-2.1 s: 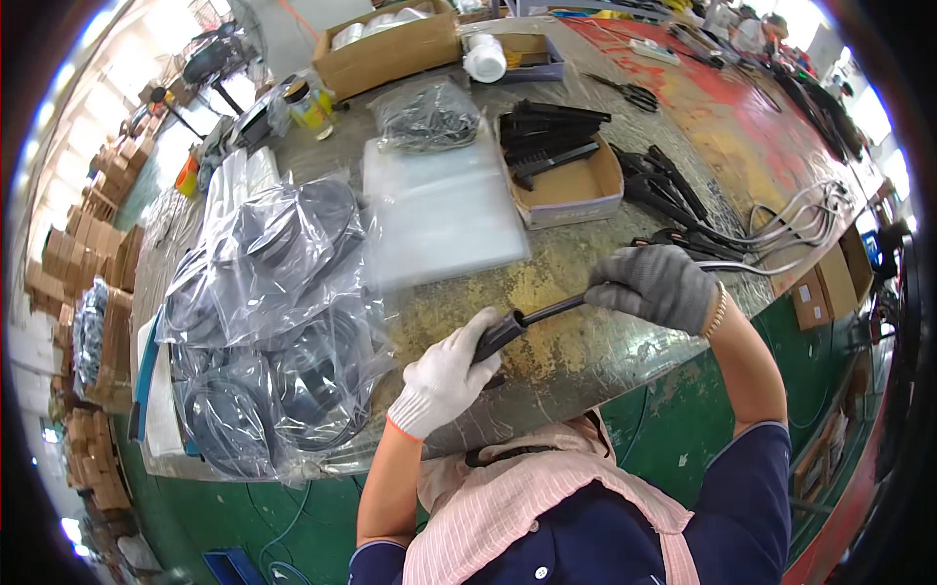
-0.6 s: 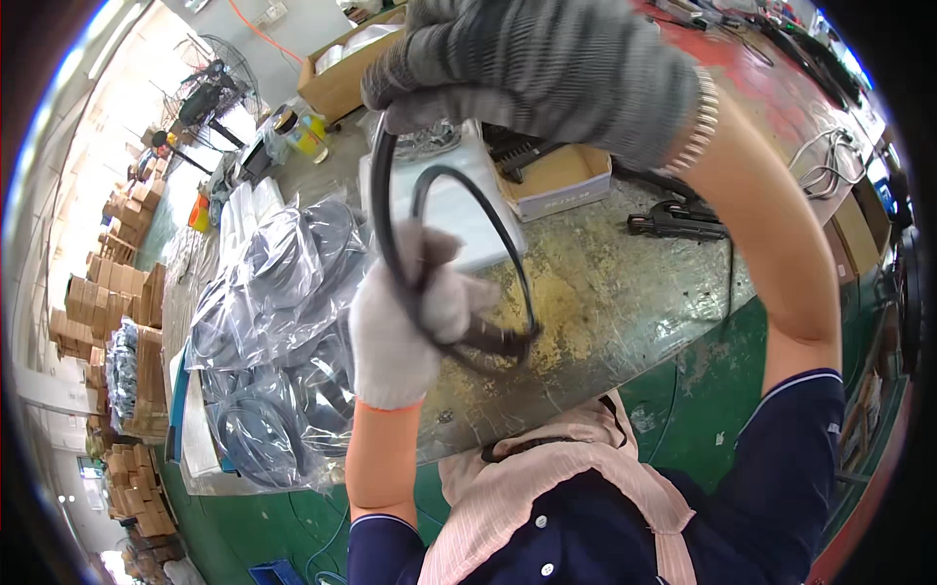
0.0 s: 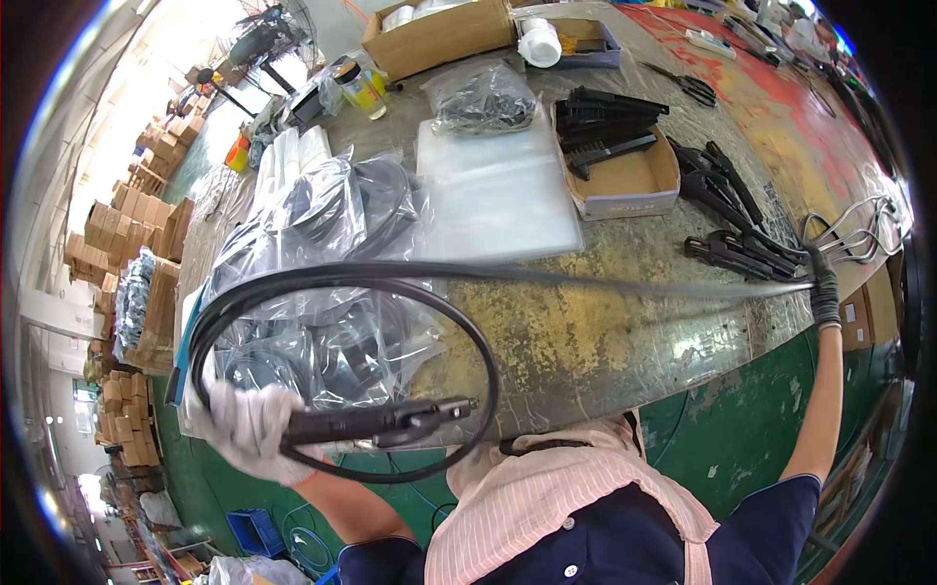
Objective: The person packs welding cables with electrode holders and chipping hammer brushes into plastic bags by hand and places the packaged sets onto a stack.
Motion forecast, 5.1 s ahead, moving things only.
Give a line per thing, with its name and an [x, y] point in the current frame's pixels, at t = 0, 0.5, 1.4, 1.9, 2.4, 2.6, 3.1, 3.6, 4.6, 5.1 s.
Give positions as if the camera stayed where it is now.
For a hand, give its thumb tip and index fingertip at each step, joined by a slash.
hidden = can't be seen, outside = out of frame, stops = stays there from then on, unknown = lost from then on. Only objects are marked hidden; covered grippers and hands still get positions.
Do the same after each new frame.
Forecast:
black welding cable with electrode holder: [366, 358] [412, 267] [561, 292] [557, 342] [560, 352] [546, 352] [543, 367] [555, 371] stops
left hand: [195, 403]/[226, 427] [315, 215]/[361, 232] [593, 380]/[560, 370] [560, 368]/[533, 330] [568, 344]/[551, 293] [545, 341]/[527, 287] [532, 356]/[510, 313] [504, 304]/[493, 281] [499, 277]/[487, 273] [526, 288]/[541, 273]
right hand: [810, 254]/[806, 243] [787, 257]/[766, 240] [584, 280]/[572, 261] [601, 329]/[611, 285] [599, 329]/[591, 298] [593, 335]/[587, 302] [584, 362]/[583, 330] [564, 308]/[550, 285] [538, 283]/[537, 246] [572, 248]/[574, 237]

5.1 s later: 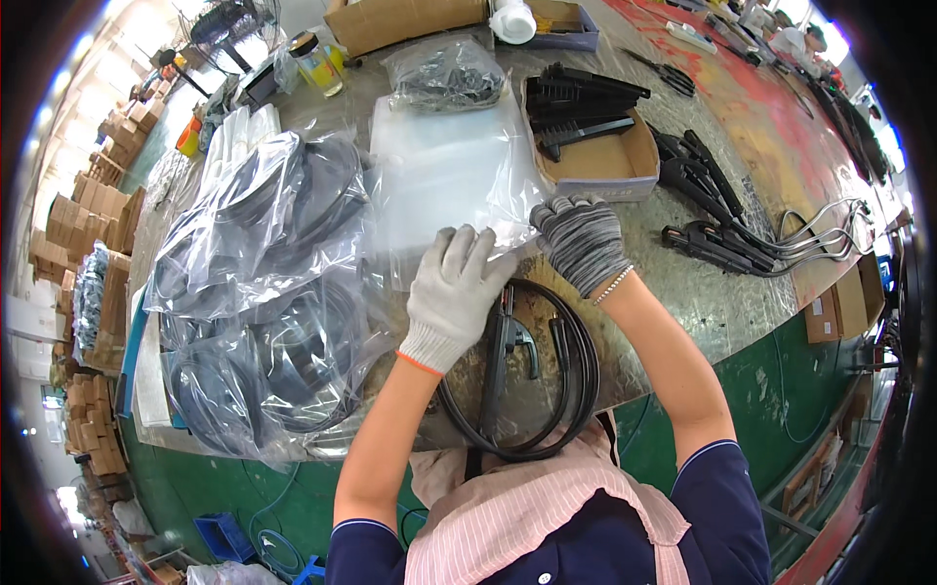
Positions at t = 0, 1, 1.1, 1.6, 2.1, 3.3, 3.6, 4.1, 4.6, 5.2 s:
black welding cable with electrode holder: [515, 369] [515, 369] [515, 369] [515, 369] [515, 369] [515, 369] [516, 322] [524, 338] [605, 292] [151, 288]
clear plastic bag: [454, 190] [483, 246] [474, 228] [471, 200] [499, 282] [486, 245] [493, 253] [502, 303] [623, 304] [135, 291]
black chipping hammer brush: [584, 133] [584, 133] [584, 133] [584, 133] [584, 133] [557, 378] [524, 304] [542, 328] hidden hidden
left hand: [491, 277]/[508, 261] [427, 348]/[447, 303] [428, 325]/[440, 286] [428, 303]/[442, 261] [441, 395]/[461, 354] [494, 310]/[506, 295] [516, 341]/[532, 326] [458, 406]/[462, 363] [400, 357]/[329, 224] [151, 350]/[136, 331]
right hand: [543, 234]/[544, 221] [588, 314]/[582, 298] [581, 294]/[576, 278] [587, 277]/[580, 251] [610, 363]/[606, 345] [596, 434]/[589, 410] [548, 360]/[558, 342] [614, 357]/[606, 338] [801, 200]/[781, 166] [290, 173]/[253, 145]

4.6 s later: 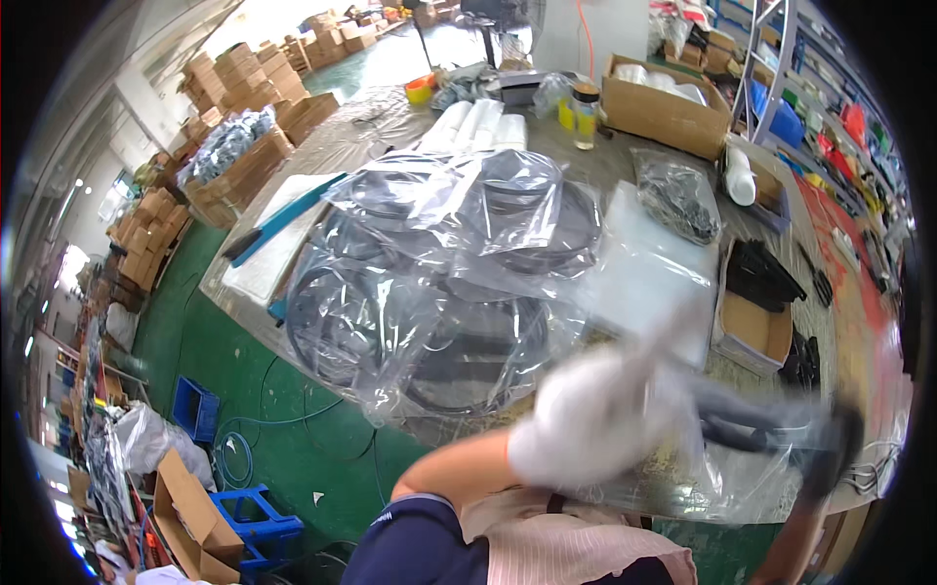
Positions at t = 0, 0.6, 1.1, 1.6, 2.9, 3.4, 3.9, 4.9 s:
black welding cable with electrode holder: [732, 417] [438, 206] [451, 196] stops
clear plastic bag: [732, 431] [439, 198] [459, 202] stops
black welding cable with electrode holder: [790, 414] [790, 414] [790, 414] [792, 431] [753, 371] [765, 392] [718, 382] [715, 372]
left hand: [661, 394]/[674, 290] [343, 245]/[338, 216] [435, 418]/[425, 393] [579, 424]/[582, 419] [652, 352]/[633, 392] [693, 289]/[688, 282] [582, 383]/[602, 432] [685, 390]/[670, 390]
right hand: [860, 404]/[858, 377] [579, 207]/[561, 162] [766, 439]/[791, 416] [765, 450]/[785, 442] [732, 359]/[746, 333] [791, 475]/[798, 453] [786, 337]/[786, 308] [752, 337]/[752, 308]

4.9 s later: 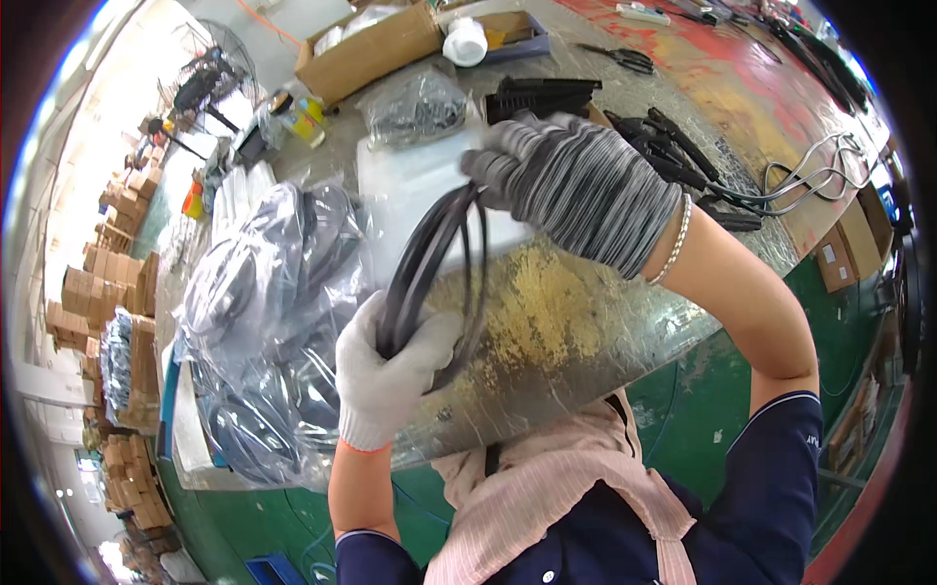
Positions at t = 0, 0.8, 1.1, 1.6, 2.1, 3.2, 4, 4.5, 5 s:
black welding cable with electrode holder: [436, 285] [512, 331] [509, 338] [507, 339] [522, 342] [518, 362] stops
clear plastic bag: [432, 197] [432, 197] [432, 197] [432, 197] [432, 197] [432, 197] [421, 207] [424, 204] [441, 227]
left hand: [441, 316]/[433, 325] [546, 417]/[541, 401] [597, 463]/[621, 437] [619, 417]/[638, 395] [483, 344]/[446, 292] [448, 279]/[428, 251] [450, 281]/[436, 281] [438, 270]/[428, 250] [419, 347]/[432, 308]
right hand: [495, 193]/[470, 166] [561, 304]/[568, 262] [549, 316]/[538, 275] [547, 317]/[538, 276] [548, 313]/[536, 277] [505, 259]/[498, 240] [502, 252]/[505, 238] [531, 227]/[535, 217] [568, 288]/[542, 264]

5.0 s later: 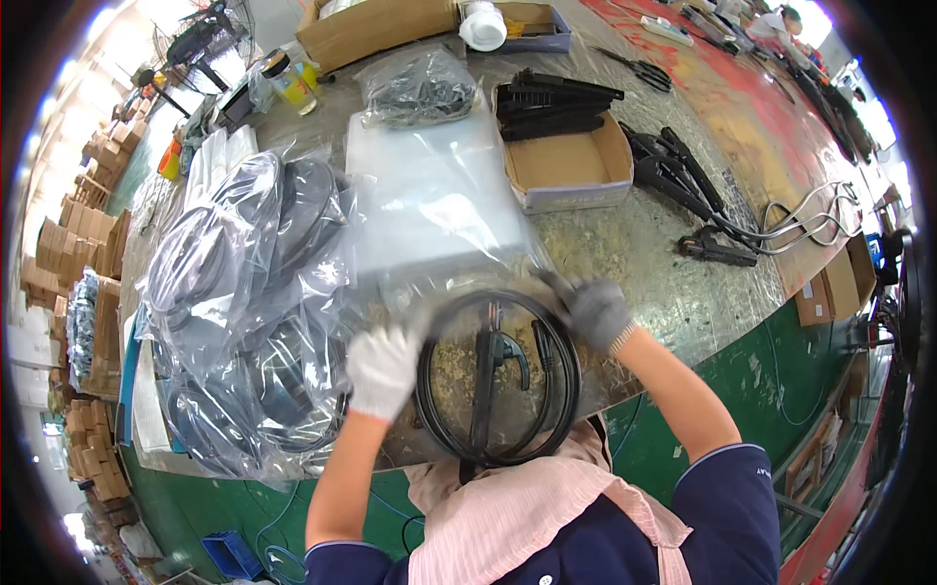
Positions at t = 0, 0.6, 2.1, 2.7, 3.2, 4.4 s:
black welding cable with electrode holder: [496, 377] [496, 377] [496, 377] [500, 330] [530, 381] [205, 249]
clear plastic bag: [444, 227] [473, 318] [469, 265] [470, 270] [510, 347] [213, 254]
black chipping hammer brush: [553, 127] [553, 127] [569, 411] [528, 319] [531, 378] hidden
left hand: [398, 346]/[415, 306] [446, 421]/[458, 390] [490, 334]/[495, 327] [480, 381]/[485, 361] [473, 460]/[484, 422] [190, 376]/[165, 356]
right hand: [561, 304]/[538, 276] [578, 350]/[565, 322] [591, 446]/[588, 418] [548, 354]/[556, 332] [607, 391]/[604, 364] [399, 189]/[352, 153]

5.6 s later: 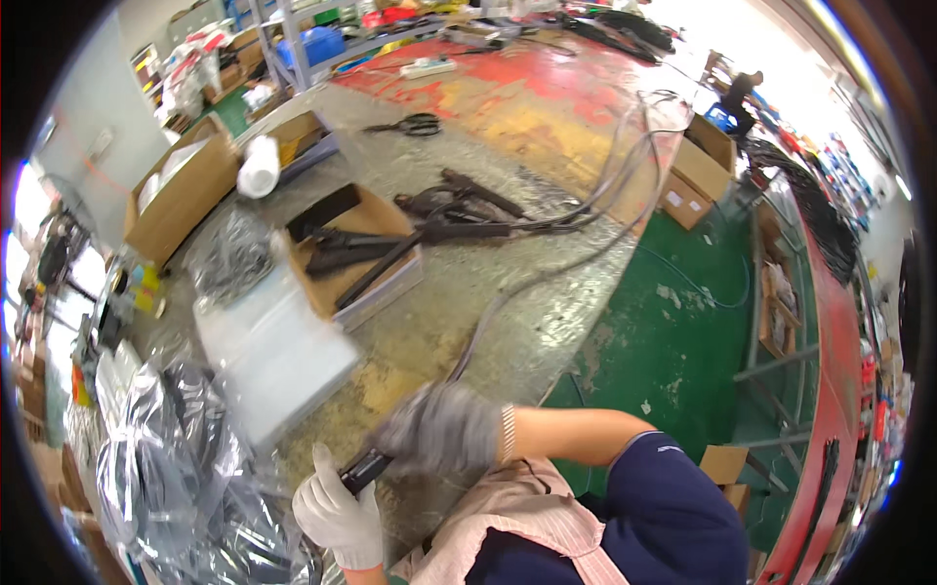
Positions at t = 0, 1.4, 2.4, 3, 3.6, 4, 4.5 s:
black welding cable with electrode holder: [432, 402] [308, 447] [274, 498] [256, 455] [331, 416] [395, 442] [406, 447]
left hand: [354, 479]/[324, 455] [213, 523]/[247, 537] outside [196, 447]/[242, 445] [400, 472]/[376, 486] [428, 500]/[412, 485] [395, 446]/[348, 417]
right hand: [404, 457]/[388, 440] [474, 284]/[453, 272] [544, 182]/[529, 170] [445, 448]/[361, 426] [350, 374]/[327, 361] [412, 398]/[393, 380] [418, 406]/[393, 380]

